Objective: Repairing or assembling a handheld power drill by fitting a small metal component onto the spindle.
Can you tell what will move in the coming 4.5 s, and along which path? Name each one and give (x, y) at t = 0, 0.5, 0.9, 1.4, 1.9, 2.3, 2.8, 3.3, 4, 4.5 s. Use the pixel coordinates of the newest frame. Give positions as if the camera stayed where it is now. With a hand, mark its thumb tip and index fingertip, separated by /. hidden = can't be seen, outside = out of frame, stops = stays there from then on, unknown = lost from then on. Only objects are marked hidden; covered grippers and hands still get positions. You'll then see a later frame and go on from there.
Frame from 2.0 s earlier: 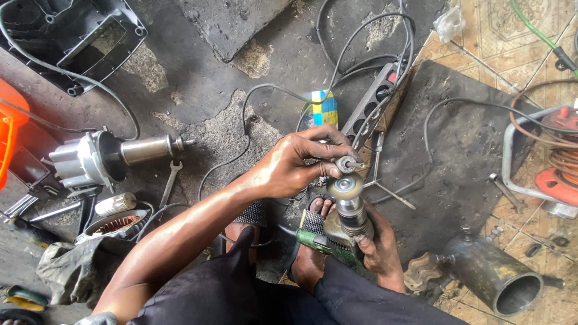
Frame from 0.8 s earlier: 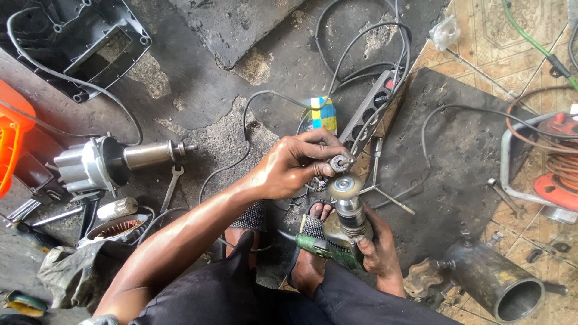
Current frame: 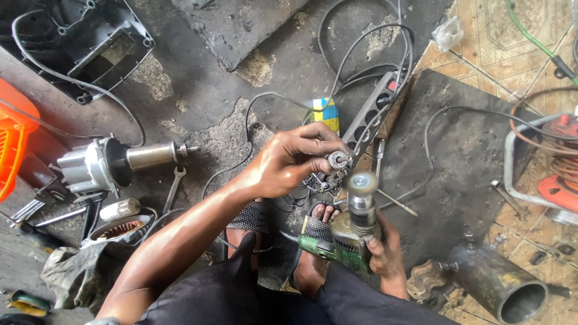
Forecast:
small cylindrical metal part: (339, 160) (344, 171) (347, 172) (343, 170) (336, 163) (342, 169) (342, 168) (342, 167) (346, 178) (344, 178)
left hand: (331, 169)/(347, 152) (334, 180)/(353, 164) (336, 179)/(356, 164) (334, 181)/(353, 164) (328, 172)/(346, 155) (336, 175)/(351, 161) (332, 177)/(350, 162) (335, 175)/(350, 160) (336, 184)/(355, 170) (329, 182)/(354, 169)
right hand: (366, 240)/(358, 204) (363, 244)/(349, 206) (357, 242)/(347, 208) (360, 243)/(347, 204) (365, 241)/(354, 209) (359, 244)/(356, 209) (357, 242)/(355, 207) (348, 257)/(351, 210) (344, 252)/(351, 214) (346, 251)/(351, 212)

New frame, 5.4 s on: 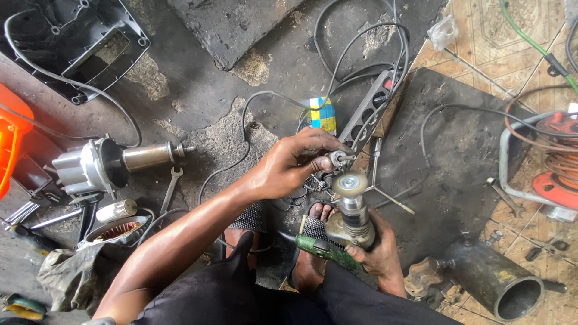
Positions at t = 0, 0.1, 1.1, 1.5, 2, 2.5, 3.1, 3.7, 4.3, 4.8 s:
small cylindrical metal part: (340, 159) (341, 161) (343, 165) (344, 170) (342, 172) (340, 169) (340, 162) (345, 169) stops
left hand: (330, 167)/(344, 153) (331, 169)/(345, 156) (335, 174)/(346, 161) (334, 177)/(347, 165) (331, 177)/(348, 165) (331, 176)/(347, 163) (331, 171)/(346, 156) (335, 175)/(351, 162) stops

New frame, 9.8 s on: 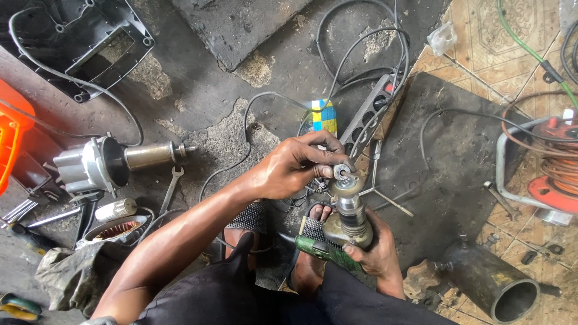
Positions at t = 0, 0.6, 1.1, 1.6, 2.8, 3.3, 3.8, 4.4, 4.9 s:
small cylindrical metal part: (342, 172) (340, 172) (342, 169) (341, 171) (335, 155) (345, 169) (338, 165) (346, 177) (345, 177)
left hand: (329, 175)/(350, 164) (328, 176)/(349, 165) (330, 174)/(349, 161) (329, 175)/(348, 165) (329, 163)/(342, 152) (336, 178)/(353, 162) (331, 173)/(348, 157) (335, 183)/(354, 170) (333, 184)/(354, 169)

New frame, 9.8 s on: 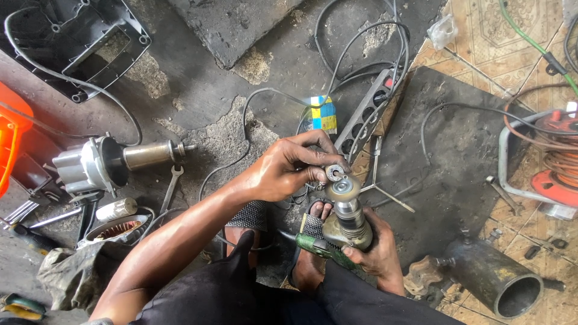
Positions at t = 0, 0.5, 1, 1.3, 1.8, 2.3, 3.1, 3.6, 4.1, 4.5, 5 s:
green power drill with wire brush wheel: (350, 227) (352, 226) (352, 227) (350, 228) (347, 228) (350, 227) (353, 225) (361, 228) (356, 228) (353, 230) (358, 230)
small cylindrical metal part: (335, 172) (332, 168) (334, 166) (338, 173) (340, 176) (338, 177) (319, 141) (325, 154) (333, 169) stops
left hand: (325, 180)/(343, 164) (324, 176)/(340, 160) (324, 173)/(341, 158) (329, 179)/(347, 165) (327, 181)/(348, 166) (326, 183)/(347, 170) (317, 156)/(334, 128) (322, 167)/(330, 147) (326, 180)/(342, 161) stops
right hand: (344, 251)/(346, 218) (345, 250)/(348, 215) (344, 250)/(349, 215) (344, 251)/(347, 214) (342, 253)/(345, 217) (344, 250)/(345, 218) (337, 256)/(348, 206) (355, 257)/(355, 210) (349, 255)/(351, 215) stops

